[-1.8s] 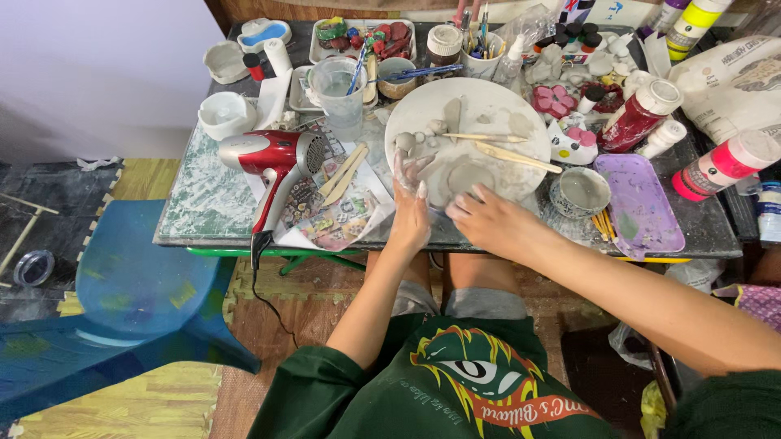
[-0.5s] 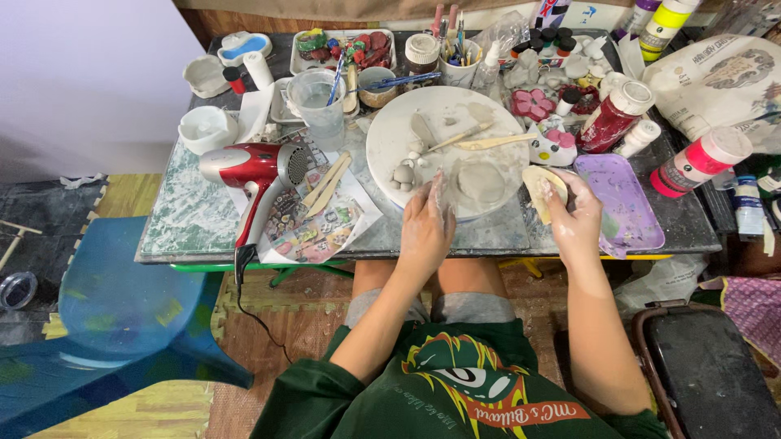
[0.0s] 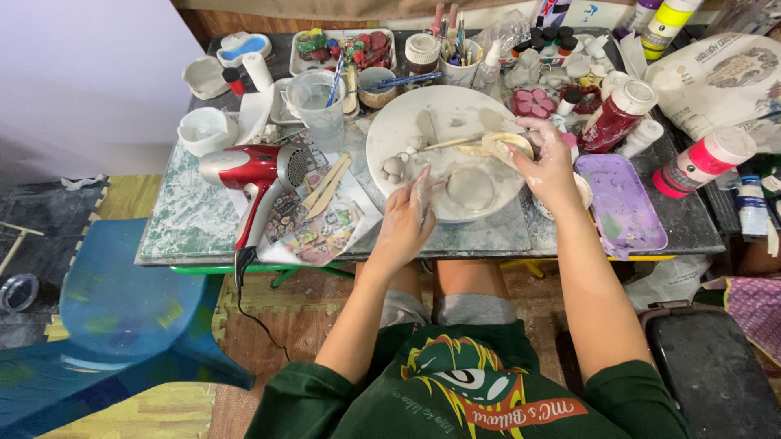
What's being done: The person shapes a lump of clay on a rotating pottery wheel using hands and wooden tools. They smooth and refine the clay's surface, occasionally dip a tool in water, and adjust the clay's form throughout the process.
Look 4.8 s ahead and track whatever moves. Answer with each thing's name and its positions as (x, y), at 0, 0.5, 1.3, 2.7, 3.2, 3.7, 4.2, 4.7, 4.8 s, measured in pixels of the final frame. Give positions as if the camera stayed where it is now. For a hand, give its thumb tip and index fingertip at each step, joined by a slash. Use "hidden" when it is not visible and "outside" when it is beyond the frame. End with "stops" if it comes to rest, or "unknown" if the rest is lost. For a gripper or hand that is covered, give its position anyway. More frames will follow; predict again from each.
yellow sponge: (505, 146) (491, 173) (502, 155) (484, 103) stops
wide wooden modeling knife: (476, 150) (476, 150) (476, 150) (541, 202) (543, 228) (522, 232) (499, 222) (507, 191) (510, 187)
left hand: (431, 212)/(423, 166) (430, 199)/(418, 156) (440, 179)/(439, 145) (452, 215)/(447, 148) (455, 218)/(449, 153) (452, 217)/(449, 154) (453, 217)/(449, 154) (463, 208)/(434, 150) (468, 206)/(433, 145)
right hand: (506, 152)/(516, 123) (495, 173)/(490, 157) (514, 179)/(543, 147) (558, 210)/(554, 202) (560, 231)/(560, 231) (535, 237)/(533, 237) (506, 223)/(500, 228) (512, 188)/(507, 188) (516, 183)/(511, 183)

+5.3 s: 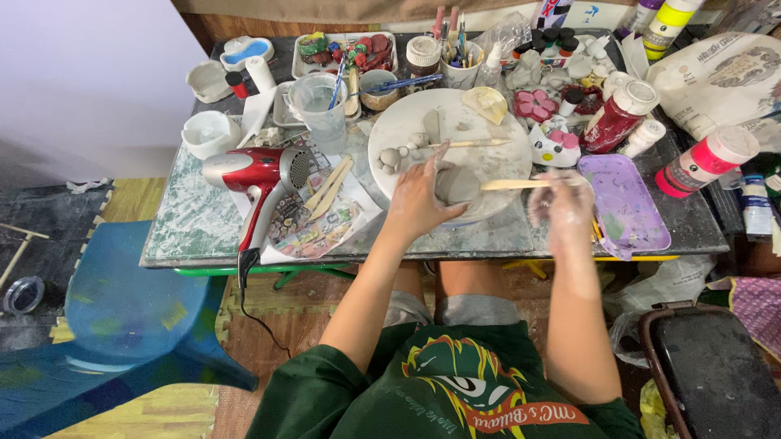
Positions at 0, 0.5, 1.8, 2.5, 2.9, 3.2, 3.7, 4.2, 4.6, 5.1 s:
flat gray clay disc: (456, 185) (459, 185) (464, 193) (464, 194) (458, 202) (458, 209) (454, 213) (450, 209) (451, 201) (446, 201)
wide wooden modeling knife: (527, 184) (501, 168) stops
left hand: (463, 210)/(443, 142) (469, 209)/(446, 144) (441, 196)/(433, 160) (420, 189)/(433, 162) (420, 183)/(457, 181) (422, 182)/(464, 183) (434, 186)/(463, 185) (429, 182)/(465, 181) (433, 185)/(460, 173) (417, 182)/(445, 159)
right hand: (555, 172)/(545, 179) (511, 173)/(525, 155) (462, 218)/(495, 168) (458, 219)/(485, 175) (449, 232)/(470, 180) (449, 239)/(463, 182) (452, 243)/(467, 173) (457, 232)/(492, 181) (445, 238)/(482, 178) (437, 232)/(482, 175)

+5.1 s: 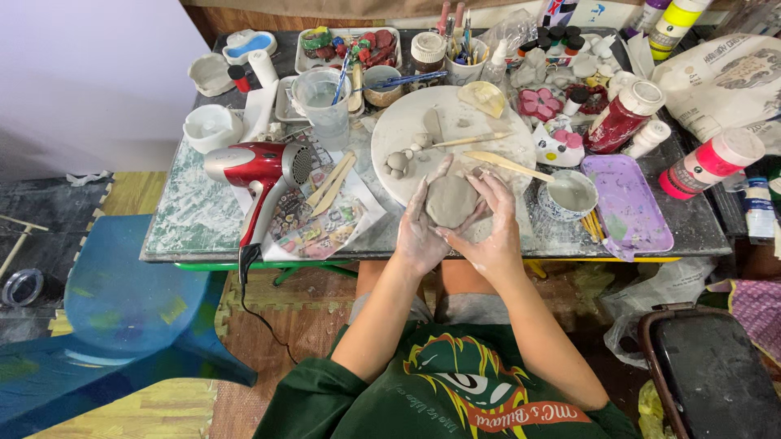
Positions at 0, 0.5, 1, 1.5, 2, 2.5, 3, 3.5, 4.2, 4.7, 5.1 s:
yellow sponge: (482, 99) (482, 99) (482, 99) (482, 99) (482, 99) (482, 99) (481, 99) (584, 104) (574, 161) (475, 204) (466, 167)
flat gray clay disc: (450, 201) (454, 204) (499, 189) (503, 189) (447, 207) (446, 208) (444, 183) (430, 176) (429, 171) (420, 169) (447, 186)
left hand: (421, 181)/(449, 159) (421, 184)/(447, 159) (416, 207)/(431, 167) (418, 195)/(441, 169) (418, 187)/(456, 161) (416, 182)/(454, 156) (422, 158)/(449, 135) (408, 150)/(443, 133) (404, 151)/(431, 127) (396, 148)/(419, 122) (427, 159)/(462, 136)
right hand: (440, 232)/(487, 176) (443, 232)/(491, 172) (533, 199)/(495, 166) (547, 193)/(490, 169) (449, 238)/(462, 181) (460, 235)/(499, 177) (485, 109)/(506, 73) (582, 120)/(594, 99) (577, 173)/(569, 158) (488, 207)/(474, 198) (477, 190)/(466, 168)

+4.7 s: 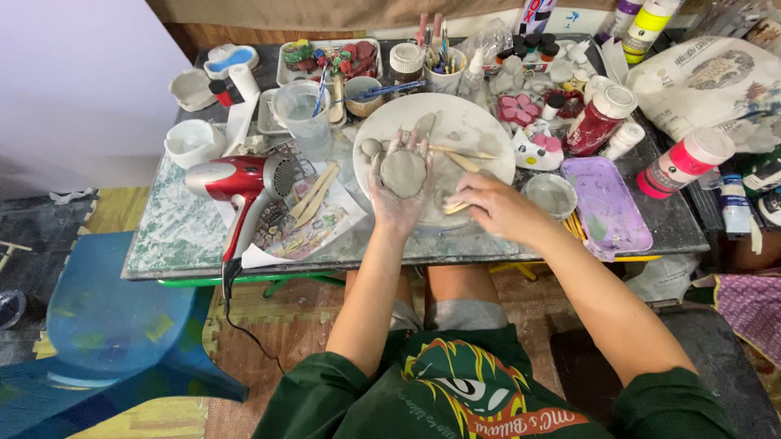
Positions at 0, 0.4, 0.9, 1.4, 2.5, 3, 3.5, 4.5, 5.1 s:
yellow sponge: (456, 205) (444, 169) (434, 190) (436, 225) (434, 202) (439, 190) (437, 196) (459, 207) (447, 226)
flat gray clay disc: (403, 172) (429, 188) (431, 191) (427, 194) (426, 204) (432, 211) (427, 207) stops
left hand: (378, 153)/(400, 126) (408, 162)/(441, 138) (407, 166)/(442, 146) (404, 168)/(437, 142) (414, 180)/(453, 165) (417, 178)/(455, 162) (413, 177)/(449, 159) (405, 181)/(437, 157) (399, 179)/(440, 158)
right hand: (471, 208)/(456, 199) (457, 191)/(445, 170) (451, 218)/(431, 200) (453, 233)/(436, 219) (447, 221)/(430, 202) (449, 219)/(433, 203) (453, 225)/(433, 207) (468, 228)/(456, 212) (461, 242)/(450, 226)

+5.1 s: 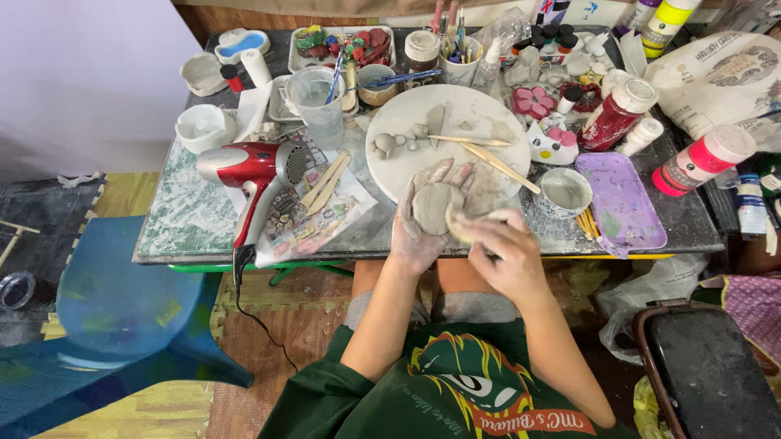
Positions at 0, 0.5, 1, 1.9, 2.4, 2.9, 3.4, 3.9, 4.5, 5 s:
yellow sponge: (459, 223) (461, 230) (471, 205) (452, 203) (440, 204) (434, 215) (425, 231) (437, 225) (438, 213) (450, 243)
left hand: (410, 174)/(453, 154) (408, 183)/(452, 164) (414, 180)/(456, 161) (422, 192)/(449, 168) (425, 190)/(452, 167) (414, 188)/(450, 176) (413, 190)/(444, 166) (419, 194)/(452, 176) (420, 190)/(450, 177) (415, 186)/(449, 163)
right hand: (472, 239)/(461, 223) (477, 242)/(465, 226) (479, 228)/(473, 205) (456, 221)/(451, 198) (454, 220)/(440, 204) (443, 228)/(430, 213) (439, 248)/(419, 237) (450, 237)/(431, 226) (453, 226)/(432, 216) (461, 257)/(446, 244)

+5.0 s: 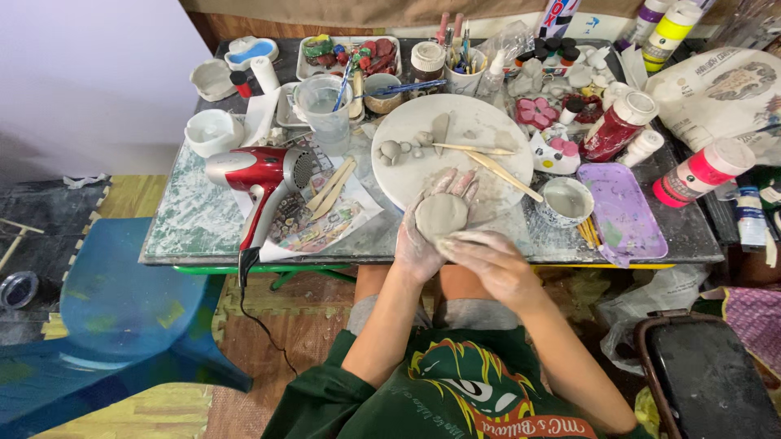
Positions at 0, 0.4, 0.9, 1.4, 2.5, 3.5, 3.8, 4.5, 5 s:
yellow sponge: (454, 246) (468, 241) (474, 231) (469, 224) (468, 210) (472, 236) (471, 234) (459, 251) (484, 236)
left hand: (421, 190)/(455, 168) (421, 190)/(452, 168) (417, 191)/(451, 168) (422, 191)/(456, 168) (430, 193)/(465, 174) (411, 199)/(439, 175) (409, 201)/(438, 177) (421, 205)/(454, 185) (414, 207)/(446, 194)
right hand: (465, 261)/(450, 248) (477, 251)/(461, 241) (478, 245)/(470, 233) (476, 236)/(466, 226) (474, 228)/(458, 211) (476, 254)/(465, 241) (483, 246)/(466, 239) (475, 261)/(456, 257) (491, 248)/(475, 242)

